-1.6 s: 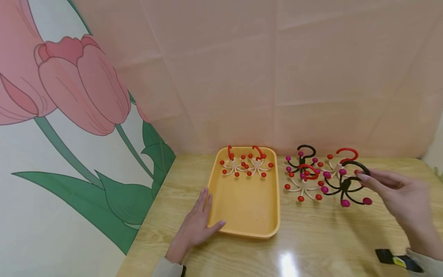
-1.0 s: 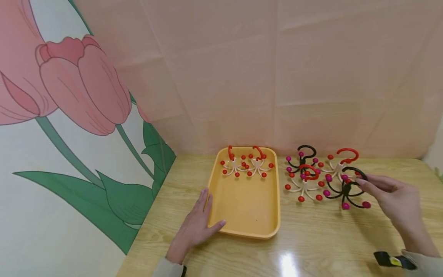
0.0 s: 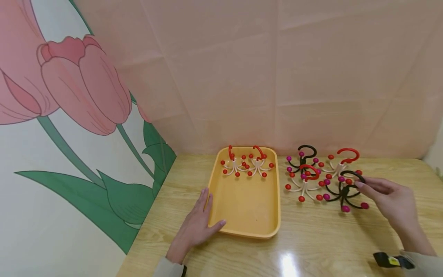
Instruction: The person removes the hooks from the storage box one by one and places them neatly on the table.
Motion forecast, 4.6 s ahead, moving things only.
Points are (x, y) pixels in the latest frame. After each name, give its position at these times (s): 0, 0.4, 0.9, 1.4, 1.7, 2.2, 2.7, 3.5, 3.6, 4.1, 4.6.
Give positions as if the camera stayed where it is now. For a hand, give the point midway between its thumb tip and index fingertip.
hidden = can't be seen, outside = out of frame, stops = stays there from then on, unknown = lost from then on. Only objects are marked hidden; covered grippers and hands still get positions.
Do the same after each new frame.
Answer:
right hand: (366, 182) (367, 173) (338, 156) (290, 151) (279, 148) (270, 152) (268, 154) (267, 155) (267, 155) (267, 152) (270, 146)

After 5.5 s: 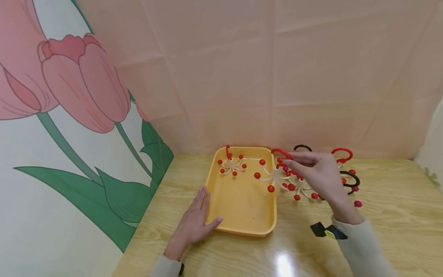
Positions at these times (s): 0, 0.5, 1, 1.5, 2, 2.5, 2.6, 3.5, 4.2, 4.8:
white multi-prong hook with red handle and tips: (276, 172) (298, 190) (304, 203) (301, 208) (300, 208) (300, 208) (300, 208) (304, 205) stops
right hand: (294, 160) (318, 178) (323, 192) (319, 198) (319, 199) (318, 199) (318, 197) (275, 161) (251, 151) (243, 154)

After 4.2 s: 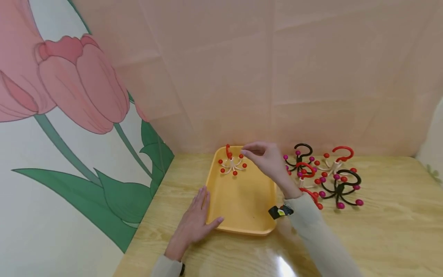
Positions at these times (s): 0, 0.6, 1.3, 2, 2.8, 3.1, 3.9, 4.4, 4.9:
white multi-prong hook with red handle and tips: (231, 162) (231, 162) (231, 162) (231, 161) (232, 161) (232, 159) (234, 152) (252, 150) (297, 152)
right hand: (250, 151) (242, 154) (235, 157) (234, 155) (239, 151) (239, 150) (245, 140) (268, 137) (321, 138)

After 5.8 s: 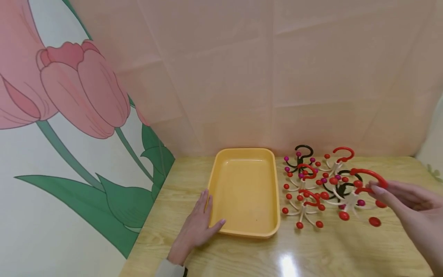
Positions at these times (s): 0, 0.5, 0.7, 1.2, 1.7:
white multi-prong hook with red handle and tips: (352, 199) (350, 213) (349, 215) stops
right hand: (383, 185) (379, 202) (377, 204) (376, 209) (373, 211)

